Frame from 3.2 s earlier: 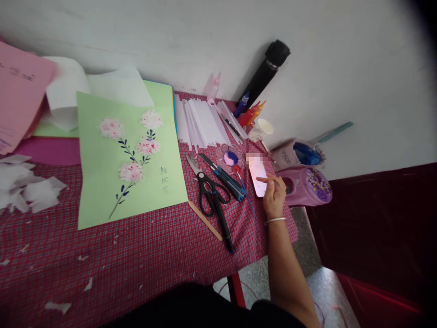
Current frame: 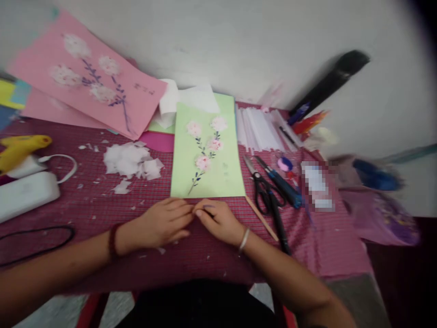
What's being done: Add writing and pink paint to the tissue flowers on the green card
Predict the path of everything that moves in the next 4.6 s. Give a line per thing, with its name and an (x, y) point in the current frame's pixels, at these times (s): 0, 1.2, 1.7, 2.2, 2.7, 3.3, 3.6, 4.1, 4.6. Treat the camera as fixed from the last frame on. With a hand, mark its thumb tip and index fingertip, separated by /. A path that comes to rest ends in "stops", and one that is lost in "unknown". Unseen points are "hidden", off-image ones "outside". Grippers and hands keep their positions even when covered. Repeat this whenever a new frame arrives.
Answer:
small white paper scrap: (162, 251) hidden hidden (162, 216) (170, 216) (170, 213) (171, 215) hidden hidden
left hand: (188, 224)/(193, 217) (166, 262)/(172, 254) (147, 249)/(151, 255) (162, 211)/(163, 213) (175, 212)/(172, 213) (172, 207)/(173, 204) (174, 209)/(174, 213) (166, 211)/(151, 226) (169, 213)/(155, 227)
right hand: (197, 210)/(193, 217) (186, 235)/(182, 236) (176, 235)/(177, 239) (175, 218)/(176, 221) (174, 213)/(180, 218) (177, 212)/(177, 215) (179, 211)/(179, 219) (180, 220)/(168, 221) (269, 211)/(268, 208)

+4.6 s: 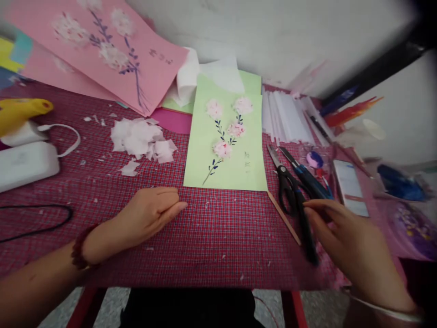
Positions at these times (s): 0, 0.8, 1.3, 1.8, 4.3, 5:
green card with tissue flowers: (226, 137) (226, 137) (226, 137) (226, 137) outside (89, 18)
wooden stick: (284, 219) (315, 218) (404, 245) hidden (282, 183) (265, 191)
left hand: (184, 204)/(166, 218) (184, 206)/(166, 217) (187, 202)/(172, 213) (182, 211)/(171, 219) (58, 12)/(67, 23) (51, 3)/(62, 16)
right hand: (302, 212)/(299, 208) (318, 239)/(304, 226) (382, 244)/(393, 243) unknown

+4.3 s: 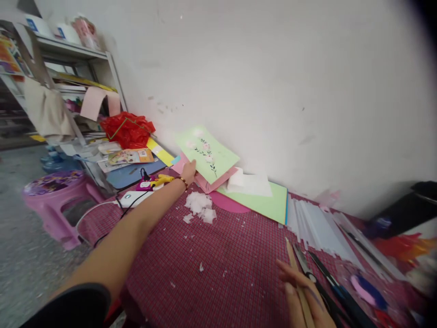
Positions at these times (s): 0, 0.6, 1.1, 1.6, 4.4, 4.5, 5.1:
wooden stick: (297, 278) (281, 282) (270, 285) (266, 283) hidden (308, 295) hidden
plain green paper sheet: (263, 199) (263, 199) (263, 199) (263, 199) (259, 192) (261, 192) (251, 185)
left hand: (200, 158)/(200, 159) (199, 155)/(198, 156) (212, 166)/(211, 166) (262, 215)/(263, 213) (268, 205)/(266, 201) (270, 205)/(266, 202) (262, 192)/(263, 192)

